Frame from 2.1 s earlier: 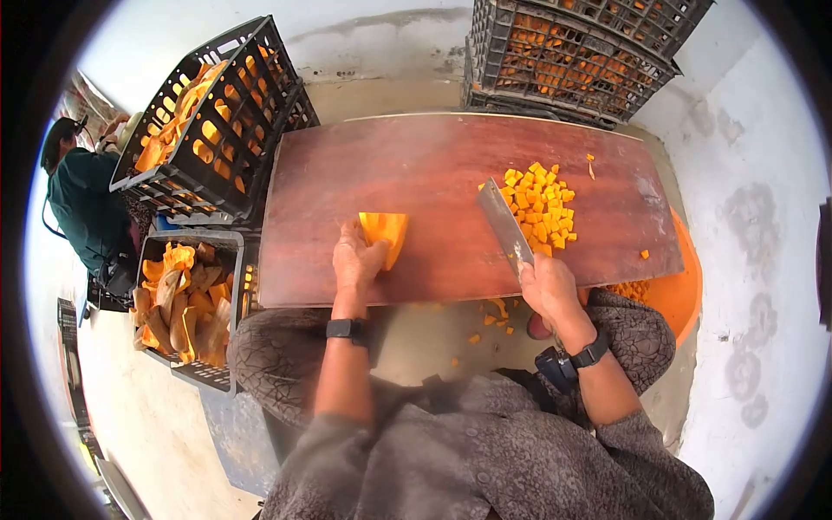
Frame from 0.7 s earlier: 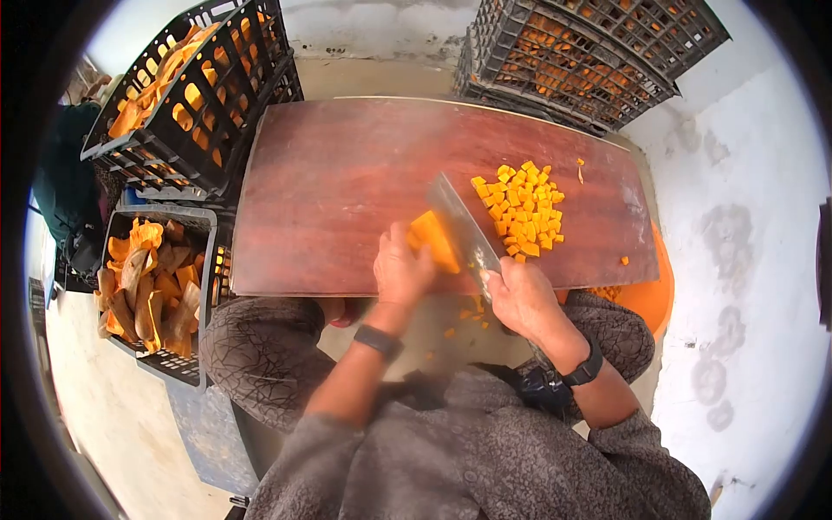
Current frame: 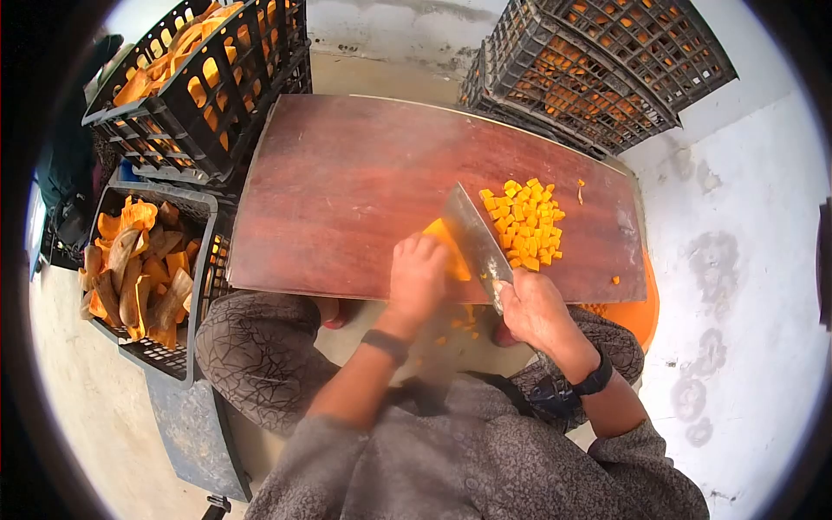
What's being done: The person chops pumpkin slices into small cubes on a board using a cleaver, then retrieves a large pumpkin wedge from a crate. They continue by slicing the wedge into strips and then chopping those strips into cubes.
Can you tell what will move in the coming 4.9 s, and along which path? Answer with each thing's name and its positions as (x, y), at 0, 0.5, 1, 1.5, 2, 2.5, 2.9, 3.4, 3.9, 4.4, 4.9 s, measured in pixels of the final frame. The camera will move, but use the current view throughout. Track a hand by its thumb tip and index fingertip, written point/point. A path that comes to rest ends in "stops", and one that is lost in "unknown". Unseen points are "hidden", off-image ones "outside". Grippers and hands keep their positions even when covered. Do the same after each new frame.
steel cleaver: (476, 235) (468, 240) (467, 239) (466, 240) (462, 233) (455, 228) (454, 232) (444, 229) (443, 221) (436, 229) (426, 214)
orange pumpkin wedge: (446, 250) (446, 251) (445, 249) (446, 249) (448, 250) (447, 250) (448, 250) (449, 250) (449, 250) (449, 247) (440, 233)
right hand: (500, 284)/(511, 292) (494, 288)/(504, 295) (495, 283)/(508, 291) (495, 284)/(508, 289) (494, 275)/(507, 283) (484, 271)/(497, 276) (486, 271)/(496, 273) (481, 272)/(490, 272) (477, 263)/(485, 265) (474, 266)/(482, 268) (462, 259)/(467, 257)

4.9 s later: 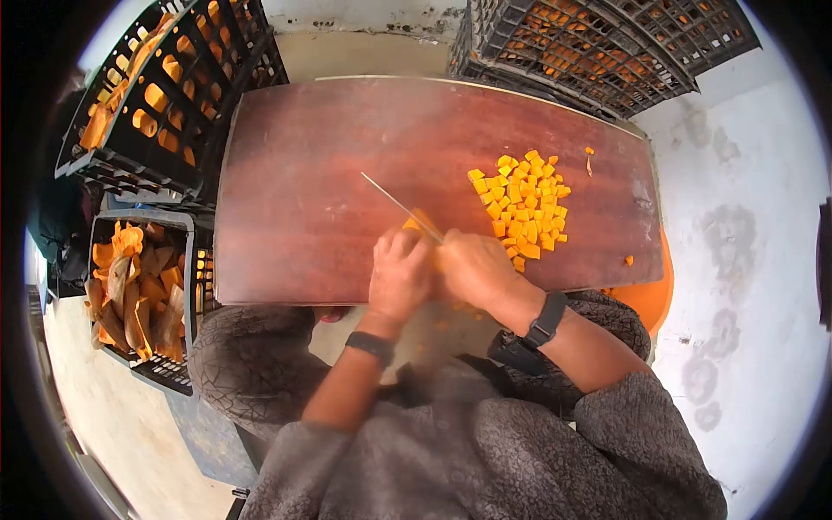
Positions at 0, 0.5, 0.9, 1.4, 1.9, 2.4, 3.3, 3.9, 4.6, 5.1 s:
steel cleaver: (404, 209) (426, 209) (432, 239) (436, 245) (439, 240) (439, 243) (439, 246) (426, 238) (441, 253) (423, 238)
orange pumpkin wedge: (421, 230) (433, 251) stops
left hand: (424, 257)/(430, 240) (421, 262)/(426, 247) (422, 258)/(425, 248) (422, 257)/(424, 245) (417, 269)/(419, 254) stops
right hand: (449, 257)/(455, 254) (465, 254)/(480, 256) (472, 289)/(487, 289) (480, 296)/(494, 297) (483, 288)/(495, 288) (487, 295)/(500, 291) (485, 295)/(498, 291) (470, 281)/(484, 280) (486, 299)/(500, 299) (465, 282)/(477, 281)

